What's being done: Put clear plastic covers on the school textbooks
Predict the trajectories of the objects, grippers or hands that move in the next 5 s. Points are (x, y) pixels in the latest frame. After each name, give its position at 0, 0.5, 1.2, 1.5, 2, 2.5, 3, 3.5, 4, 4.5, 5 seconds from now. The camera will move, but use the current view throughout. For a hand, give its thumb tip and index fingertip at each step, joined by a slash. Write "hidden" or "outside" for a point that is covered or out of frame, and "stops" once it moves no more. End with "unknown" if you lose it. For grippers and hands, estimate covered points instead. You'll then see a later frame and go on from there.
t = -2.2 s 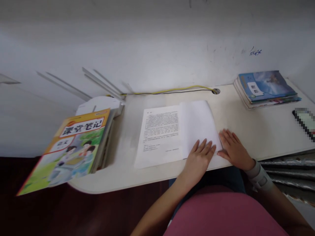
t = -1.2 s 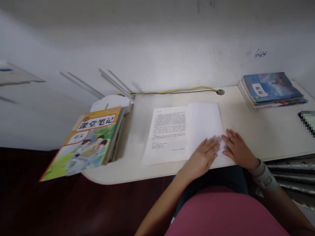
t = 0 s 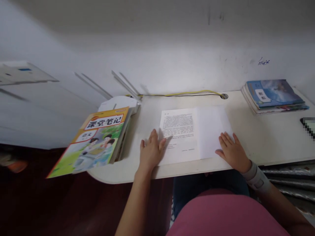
green biology textbook with monkeys: (196, 134) (197, 134) (200, 133) (199, 133) (199, 134) (202, 132) (201, 131) (200, 130) (201, 132) (239, 125) (230, 129)
clear plastic book cover: (196, 134) (197, 134) (200, 133) (199, 133) (199, 134) (202, 132) (201, 131) (198, 130) (197, 132) (224, 119) (201, 131)
left hand: (163, 139)/(156, 130) (164, 140)/(161, 133) (163, 140)/(161, 134) (163, 140)/(161, 134) (163, 140)/(160, 134) (163, 141)/(161, 134) (163, 140)/(161, 134) (156, 140)/(146, 133) (155, 133)/(153, 137) (217, 96)/(212, 103) (159, 140)/(159, 142)
right hand: (216, 149)/(218, 138) (212, 149)/(214, 136) (213, 150)/(217, 136) (210, 149)/(215, 134) (206, 152)/(209, 134) (206, 151)/(210, 133) (207, 148)/(212, 131) (215, 147)/(219, 130) (203, 153)/(205, 139) (264, 107)/(233, 110) (246, 133)/(240, 127)

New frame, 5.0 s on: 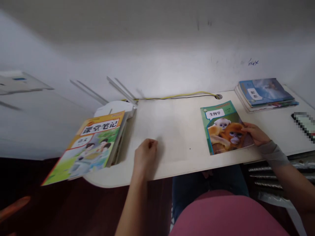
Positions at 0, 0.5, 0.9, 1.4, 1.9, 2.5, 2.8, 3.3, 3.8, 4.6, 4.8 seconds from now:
green biology textbook with monkeys: (224, 127) (224, 128) (224, 128) (222, 128) (213, 128) stops
clear plastic book cover: (197, 131) (188, 132) (187, 132) (186, 133) (181, 132) stops
left hand: (155, 142)/(155, 145) (215, 149)/(207, 136) (215, 150)/(207, 136) (214, 148)/(206, 135) (177, 146)/(177, 138) (177, 148)/(170, 139) (177, 149)/(170, 139) (185, 153)/(180, 141) (185, 153)/(178, 141) (187, 153)/(180, 141) (189, 154)/(179, 140)
right hand: (239, 131)/(234, 125) (241, 126)/(240, 122) (242, 126)/(240, 123) (237, 130)/(229, 123) (191, 143)/(186, 135) (196, 145)/(194, 134) (189, 149)/(188, 136) (191, 151)/(191, 136) (187, 157)/(187, 141) (190, 147)/(190, 131) (187, 147)/(190, 132)

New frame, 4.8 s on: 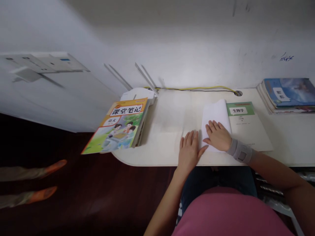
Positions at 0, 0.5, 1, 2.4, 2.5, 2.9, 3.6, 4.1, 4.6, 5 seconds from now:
green biology textbook with monkeys: (231, 126) (230, 128) (230, 128) (227, 128) (228, 127) (228, 128) (228, 128) (227, 129) stops
clear plastic book cover: (198, 126) (197, 128) (198, 128) (198, 128) (198, 128) (200, 128) (201, 128) (201, 129) (201, 129) (204, 130)
left hand: (205, 146)/(196, 132) (204, 147)/(200, 134) (203, 147)/(205, 138) (199, 146)/(197, 135) (198, 146)/(197, 135) (194, 147)/(193, 135) (190, 145)/(188, 135) (190, 145)/(188, 135) (194, 147)/(192, 136) (181, 140)/(178, 132)
right hand: (203, 140)/(206, 125) (205, 138)/(203, 129) (203, 120)/(199, 113) (215, 131)/(216, 117) (216, 144)/(216, 124) (218, 155)/(216, 133) (212, 117)/(218, 103) (212, 123)/(215, 108) (210, 122)/(213, 109) (213, 118)/(216, 108)

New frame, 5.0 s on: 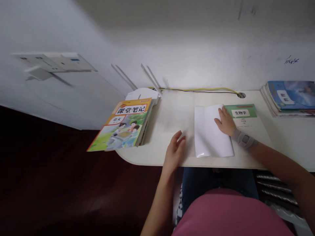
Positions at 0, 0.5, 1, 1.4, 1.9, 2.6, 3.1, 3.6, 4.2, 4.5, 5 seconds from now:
green biology textbook with monkeys: (228, 130) (229, 130) (228, 130) (228, 130) (227, 130) (227, 130) (229, 130) (238, 126) (240, 130) (239, 130) (230, 127)
clear plastic book cover: (207, 130) (208, 130) (207, 130) (207, 130) (206, 131) (206, 131) (207, 128) (238, 124) (240, 128) (239, 128) (231, 125)
left hand: (184, 141)/(181, 132) (184, 141)/(181, 133) (184, 142)/(181, 134) (184, 143)/(182, 134) (182, 142)/(180, 134) (180, 141)/(178, 139) (190, 132)/(195, 134) (217, 111)/(208, 103) (220, 106)/(216, 108) (225, 103)/(220, 105) (211, 104)/(212, 101)
right hand: (216, 119)/(219, 109) (216, 156)/(212, 133) (217, 158)/(213, 137) (212, 119)/(219, 107) (210, 125)/(215, 112) (208, 136)/(213, 120) (220, 155)/(221, 138) unknown

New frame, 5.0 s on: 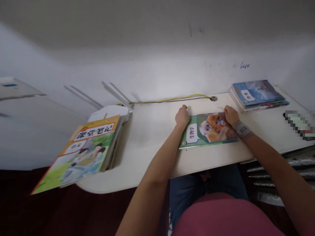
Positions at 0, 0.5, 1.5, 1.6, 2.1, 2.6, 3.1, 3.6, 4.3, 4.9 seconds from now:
green biology textbook with monkeys: (209, 130) (209, 129) (208, 132) (208, 132) (207, 130) (206, 129) (207, 131) (207, 133) (208, 130) (203, 117)
clear plastic book cover: (209, 128) (209, 127) (208, 132) (208, 132) (207, 130) (206, 129) (207, 131) (207, 133) (208, 130) (203, 117)
left hand: (186, 112)/(187, 108) (211, 120)/(203, 114) (190, 122)/(184, 115) (187, 121)/(182, 115) (187, 117)/(186, 114) (186, 112)/(185, 116) (191, 117)/(192, 115) (200, 115)/(193, 118) (187, 129)/(186, 128) (180, 123)/(182, 115)
right hand: (226, 110)/(223, 112) (226, 111)/(223, 112) (218, 121)/(218, 113) (218, 121)/(218, 113) (218, 117)/(217, 113) (224, 111)/(223, 111) (220, 113)/(220, 111) (209, 123)/(206, 118) (210, 122)/(207, 118) (222, 107)/(222, 104)

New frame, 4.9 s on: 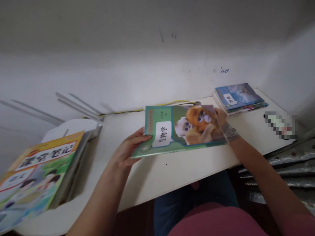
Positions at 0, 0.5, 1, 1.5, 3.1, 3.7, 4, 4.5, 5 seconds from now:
green biology textbook with monkeys: (181, 128) (240, 91) (238, 93) (230, 97) stops
clear plastic book cover: (181, 128) (240, 91) (238, 93) (230, 97) stops
clear plastic book cover: hidden (127, 136) (127, 136) (123, 137) (181, 143) (159, 155) (115, 173) stops
yellow Chinese class-notes book: (32, 177) (32, 177) (32, 177) (32, 177) (32, 177) (32, 177) (32, 177) (25, 183) (67, 125)
left hand: (156, 137)/(159, 127) (228, 97)/(228, 90) (222, 95)/(220, 90) (145, 150)/(142, 143) (172, 165)/(186, 157) (151, 166)/(145, 155) (122, 163)/(117, 152) (52, 180)/(57, 176) (10, 172)/(5, 155)

